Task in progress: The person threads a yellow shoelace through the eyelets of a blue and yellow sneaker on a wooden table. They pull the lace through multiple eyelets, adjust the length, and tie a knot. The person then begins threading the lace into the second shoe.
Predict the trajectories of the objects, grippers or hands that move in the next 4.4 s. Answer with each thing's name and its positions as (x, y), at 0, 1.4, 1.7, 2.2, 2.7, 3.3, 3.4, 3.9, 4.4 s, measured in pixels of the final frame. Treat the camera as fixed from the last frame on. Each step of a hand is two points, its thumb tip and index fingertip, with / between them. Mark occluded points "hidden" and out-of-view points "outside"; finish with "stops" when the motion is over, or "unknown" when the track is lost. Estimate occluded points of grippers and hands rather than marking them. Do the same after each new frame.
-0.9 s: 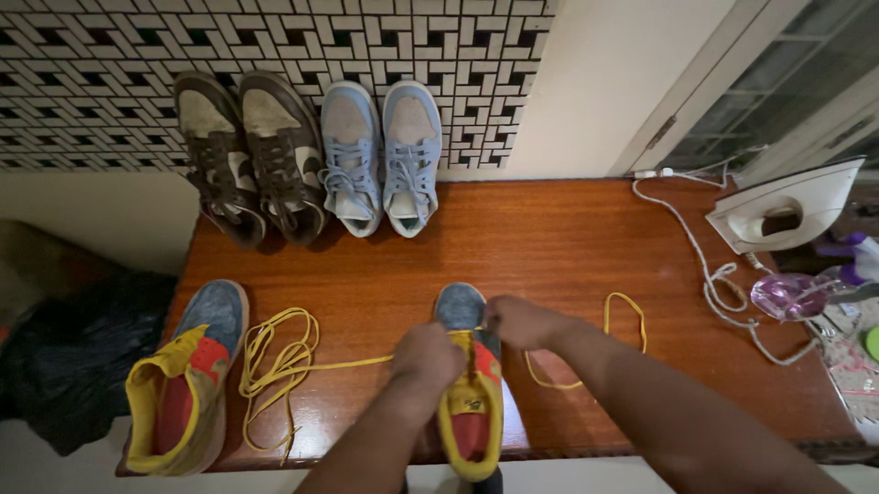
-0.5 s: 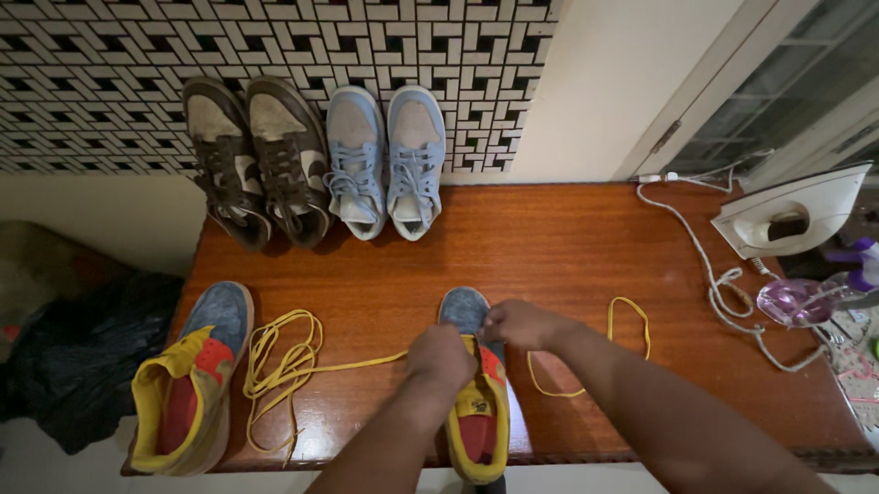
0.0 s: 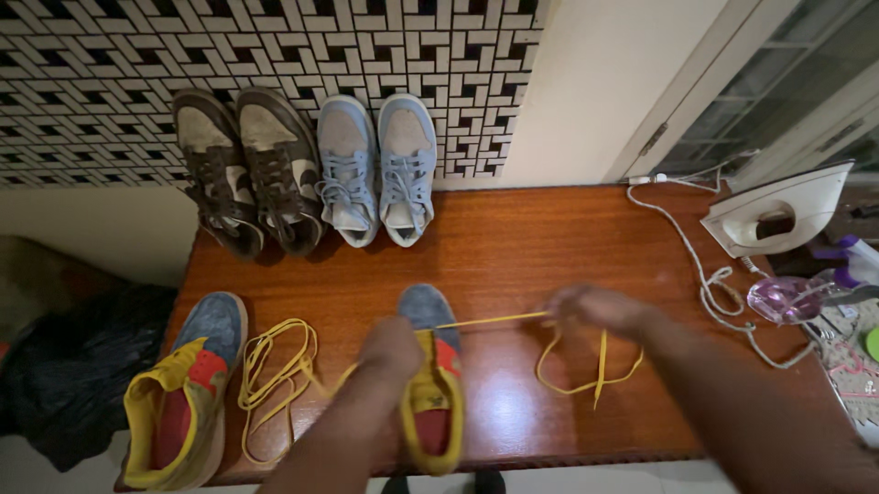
blue and yellow sneaker: (431, 376) (413, 373) (415, 374) (411, 369) (414, 369) (420, 370) (422, 372) stops
yellow shoelace: (529, 317) (563, 325) (617, 327) (616, 314) (616, 314) (568, 317) stops
left hand: (408, 345)/(405, 339) (389, 342)/(389, 334) (395, 341)/(391, 334) (393, 336)/(389, 330) (397, 325)/(390, 330) (398, 323)/(397, 330) (398, 324)/(397, 331) (392, 332)/(395, 333) (397, 332)/(403, 338)
right hand: (562, 308)/(546, 315) (554, 308)/(564, 303) (655, 310)/(663, 313) (505, 285)/(513, 272) (495, 289)/(500, 292) (418, 321)/(419, 324) (416, 325)/(419, 328) (420, 338)/(418, 334) (418, 334)/(419, 334)

